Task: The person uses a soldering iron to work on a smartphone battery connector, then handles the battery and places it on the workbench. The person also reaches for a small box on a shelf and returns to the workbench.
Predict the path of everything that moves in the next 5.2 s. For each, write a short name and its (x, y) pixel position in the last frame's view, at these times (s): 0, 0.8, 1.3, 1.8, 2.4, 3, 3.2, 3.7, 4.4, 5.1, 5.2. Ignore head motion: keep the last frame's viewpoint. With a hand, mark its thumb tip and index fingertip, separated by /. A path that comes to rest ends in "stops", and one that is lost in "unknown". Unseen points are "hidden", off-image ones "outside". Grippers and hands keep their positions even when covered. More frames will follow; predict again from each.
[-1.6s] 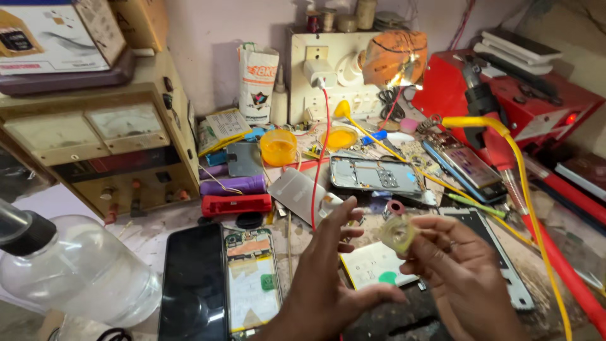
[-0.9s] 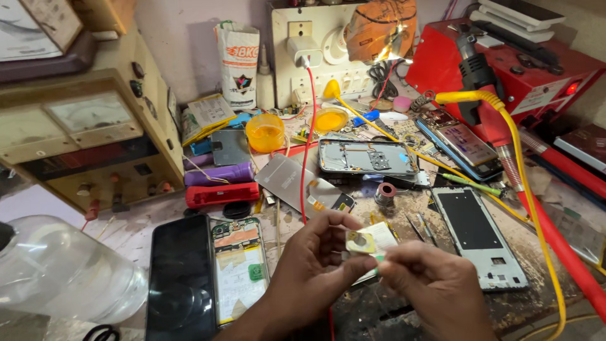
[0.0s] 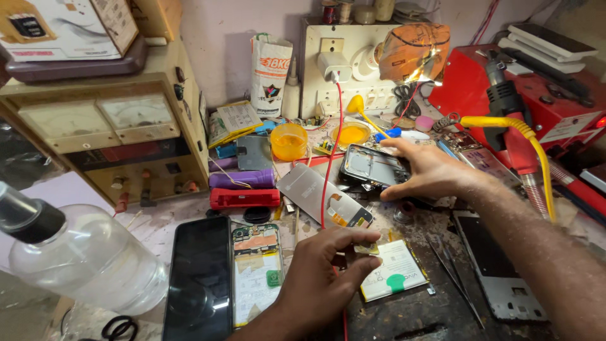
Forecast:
small yellowish wire spool: (365, 248) (368, 239) (361, 255) (363, 249) (367, 256) (353, 240) (357, 239) (355, 241) (369, 264) (376, 306) (373, 298)
grey phone back housing: (377, 168) (402, 138) (366, 169) (363, 181) stops
round metal flux tin: hidden hidden hidden hidden hidden (428, 207) (428, 310) (395, 309) stops
left hand: (377, 262)/(375, 237) (375, 254)/(375, 230) (370, 269)/(370, 243) (371, 263)/(371, 234) (378, 277)/(376, 249) (366, 257)/(363, 231) (373, 256)/(370, 232) (368, 260)/(368, 228) (387, 283)/(386, 255) (401, 329)/(393, 309) (397, 311)/(394, 300)
right hand: (385, 197)/(381, 142) (412, 165)/(412, 123) (381, 195)/(377, 143) (415, 162)/(401, 148) (411, 171)/(380, 150) (429, 230)/(427, 191) outside/(428, 285) (398, 333)/(411, 274) (410, 311)/(415, 293) (405, 299)/(413, 292) (409, 292)/(414, 286)

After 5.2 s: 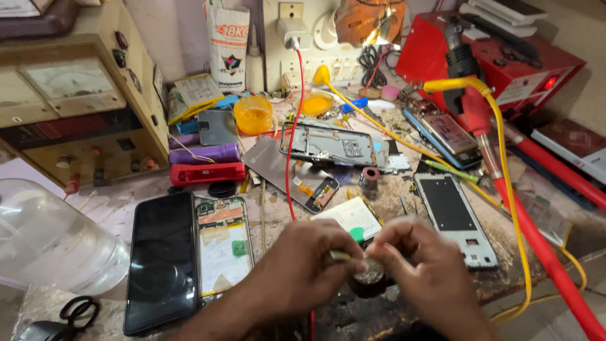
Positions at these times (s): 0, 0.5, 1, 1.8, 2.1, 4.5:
small yellowish wire spool: (340, 256) (326, 265) (330, 274) (335, 281) (331, 274) hidden
yellow soldering iron: (438, 85) (438, 85) (444, 82) (384, 238) (387, 233) hidden
left hand: (363, 265)/(360, 256) (343, 272)/(336, 267) (341, 279)/(335, 275) (345, 281)/(339, 273) (340, 282)/(342, 269) (320, 289)/(325, 281)
right hand: (377, 249)/(382, 243) (427, 151)/(452, 128) (427, 83)/(437, 77) (361, 277)/(382, 273) (370, 271)/(384, 261) unknown

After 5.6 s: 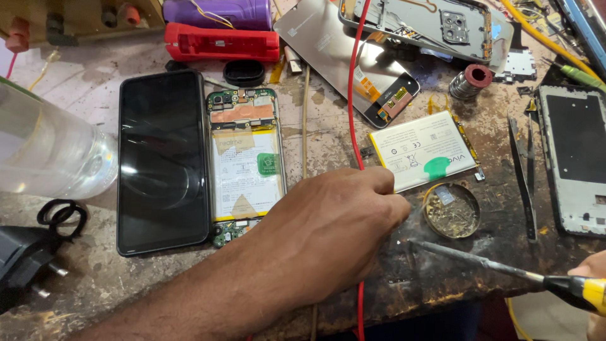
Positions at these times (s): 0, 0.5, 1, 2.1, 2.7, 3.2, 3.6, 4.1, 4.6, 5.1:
yellow soldering iron: hidden (569, 283) (569, 282) (568, 277) (579, 283) (575, 287) (571, 284) (551, 283) (549, 288) (552, 288)

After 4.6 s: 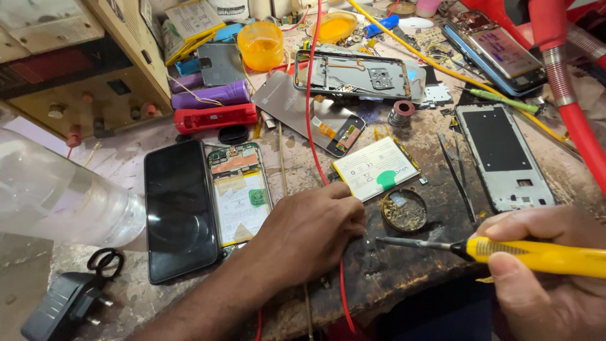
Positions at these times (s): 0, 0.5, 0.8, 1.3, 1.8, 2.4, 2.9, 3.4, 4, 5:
yellow soldering iron: (485, 249) (483, 247) (479, 245) (483, 247) (477, 245) (494, 247) (489, 247) (476, 242) (504, 221) (495, 247)
right hand: (504, 253)/(513, 239) (498, 251)/(501, 232) (489, 248)/(497, 228) (495, 251)/(500, 232) (489, 247)/(495, 227) (509, 252)/(515, 226) (503, 251)/(508, 227) (488, 244)/(492, 224) (516, 223)/(526, 205) (510, 255)/(520, 228)

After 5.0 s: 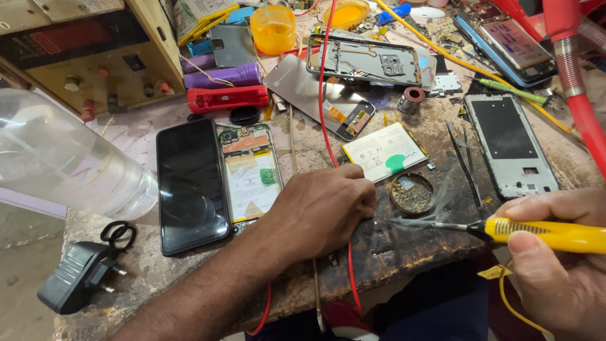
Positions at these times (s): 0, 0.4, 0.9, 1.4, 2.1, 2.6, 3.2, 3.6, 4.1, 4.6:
small yellowish wire spool: hidden hidden hidden hidden (360, 203) (347, 181) (348, 174) hidden hidden hidden
round metal flux tin: (411, 192) (411, 192) (411, 192) (411, 192) (411, 192) (411, 192) (411, 192) (411, 192) (443, 181) hidden
yellow soldering iron: (503, 229) (490, 223) (491, 221) (485, 220) (502, 224) (494, 176) (522, 183) (492, 256) (483, 161) (402, 119)
left hand: (369, 214)/(363, 209) (365, 212)/(363, 211) (365, 212)/(364, 210) (365, 214)/(363, 211) (364, 211)/(364, 211) (377, 194)/(373, 200) (375, 179)/(366, 182) (373, 187)/(367, 182) (347, 188)/(342, 186) (350, 157)/(342, 153)
right hand: (518, 237)/(529, 211) (506, 227)/(518, 213) (505, 225)/(514, 204) (498, 226)/(507, 202) (528, 230)/(533, 213) (455, 204)/(483, 184) (489, 212)/(497, 208) (468, 261)/(476, 254) (419, 203)/(461, 160) (386, 184)/(394, 120)

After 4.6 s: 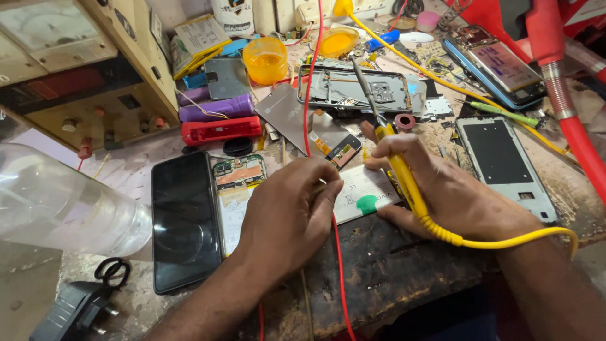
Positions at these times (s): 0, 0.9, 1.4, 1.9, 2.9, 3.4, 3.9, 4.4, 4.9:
yellow soldering iron: (391, 152) (408, 170) (414, 161) (475, 203) (458, 197) (427, 199) (459, 202) (458, 197) (547, 206)
white phone battery with green sticker: (365, 192) (375, 213) (378, 214) (366, 206) (369, 206) (370, 206) (363, 195) stops
left hand: (340, 191)/(332, 186) (357, 197)/(349, 193) (352, 185)/(345, 184) (387, 225)/(379, 224) (410, 237)/(405, 229) (381, 224)/(377, 221) (393, 236)/(392, 227) (389, 236)/(386, 229) (389, 231)/(380, 233)
right hand: (379, 214)/(383, 154) (372, 236)/(392, 175) (374, 238)/(397, 163) (415, 238)/(465, 207) (431, 228)/(456, 209) (390, 255)/(419, 204) (416, 237)/(453, 214) (430, 227)/(453, 209) (551, 226)/(552, 194)

